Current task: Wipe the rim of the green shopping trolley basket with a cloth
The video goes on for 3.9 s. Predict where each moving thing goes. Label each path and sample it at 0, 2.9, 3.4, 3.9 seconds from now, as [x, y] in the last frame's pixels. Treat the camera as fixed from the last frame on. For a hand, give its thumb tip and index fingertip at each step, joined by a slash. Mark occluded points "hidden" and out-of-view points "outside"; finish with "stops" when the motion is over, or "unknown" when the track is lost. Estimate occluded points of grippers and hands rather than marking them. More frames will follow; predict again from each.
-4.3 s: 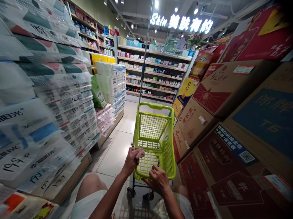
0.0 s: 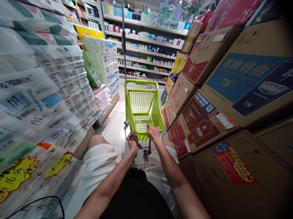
green shopping trolley: [143, 113] [142, 123] [146, 127] [147, 129]
pinkish cleaning cloth: hidden [136, 143] [124, 135] hidden
right hand: [148, 126]/[148, 128] [124, 133]/[123, 130] [128, 129]/[125, 126] [128, 133]/[127, 133]

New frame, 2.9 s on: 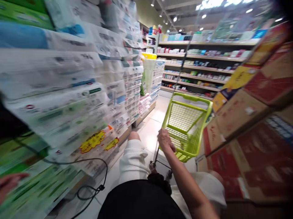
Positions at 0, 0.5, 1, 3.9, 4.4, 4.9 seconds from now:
green shopping trolley: [185, 129] [187, 134] [190, 136] [187, 132] stops
pinkish cleaning cloth: [171, 147] [161, 135] hidden [146, 160] [146, 168] [151, 166]
black smartphone: hidden hidden hidden [117, 146] [127, 151] [132, 150]
right hand: [162, 134]/[161, 131] [167, 132]/[164, 128] [166, 135]/[164, 135] [138, 142]/[133, 142] [137, 146]/[134, 150] [143, 146]/[142, 145]

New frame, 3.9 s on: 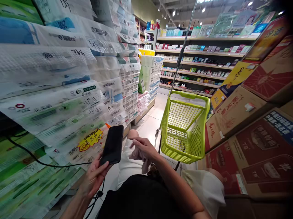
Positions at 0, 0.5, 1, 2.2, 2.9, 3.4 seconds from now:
pinkish cleaning cloth: [141, 158] [141, 166] [147, 163] hidden hidden hidden
black smartphone: [113, 145] [123, 149] [128, 149] [129, 150] [78, 169] [2, 197]
left hand: [108, 160]/[105, 145] [121, 167]/[117, 148] [126, 166]/[120, 147] [127, 168]/[122, 148] unknown
right hand: [133, 140]/[128, 140] [132, 144]/[130, 148] [139, 144]/[138, 143] [144, 154]/[137, 143] [154, 149]/[148, 139] [159, 146]/[155, 136]

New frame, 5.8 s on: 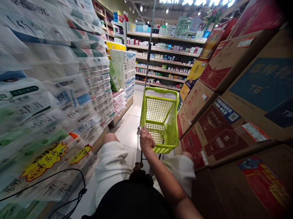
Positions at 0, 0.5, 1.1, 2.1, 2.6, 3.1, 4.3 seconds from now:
green shopping trolley: [159, 120] [160, 117] [157, 114] [153, 116] [156, 117] stops
pinkish cleaning cloth: [147, 136] [149, 130] [174, 131] [159, 120] [167, 124] [166, 128] [180, 136]
right hand: [143, 134]/[142, 130] [149, 130]/[147, 129] [172, 131]/[172, 128] [157, 118]/[159, 120] [167, 126]/[167, 121] [168, 128]/[170, 124] [176, 131]/[179, 128]

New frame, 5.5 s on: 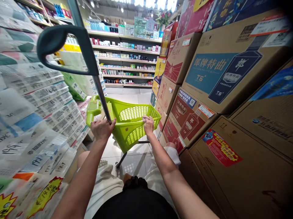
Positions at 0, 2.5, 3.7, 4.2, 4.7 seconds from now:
green shopping trolley: [128, 122] [134, 119] [134, 122] [135, 121] [137, 117]
pinkish cleaning cloth: [146, 119] [145, 121] hidden [122, 136] [122, 112]
left hand: [114, 120]/[109, 124] [115, 116]/[110, 117] [108, 111]/[109, 121] [112, 111]/[114, 120] [103, 114]/[112, 111]

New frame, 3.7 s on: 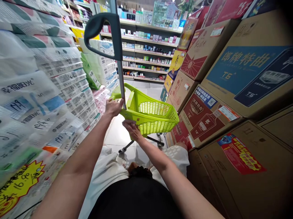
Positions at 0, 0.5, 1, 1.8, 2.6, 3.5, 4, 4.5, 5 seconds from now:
green shopping trolley: [146, 114] [148, 114] [150, 110] [146, 109] [146, 107] [146, 107] [144, 107] [142, 105] [139, 108]
pinkish cleaning cloth: hidden [132, 126] [136, 103] [135, 98] [142, 107] [144, 112] [136, 112] [143, 109] [146, 119]
left hand: [123, 100]/[122, 111] [126, 101]/[127, 110] [119, 102]/[126, 101] [122, 105]/[126, 103] [124, 107]/[127, 104] [122, 101]/[123, 99] [123, 100]/[127, 98] [128, 99]/[129, 98] [127, 100]/[125, 99]

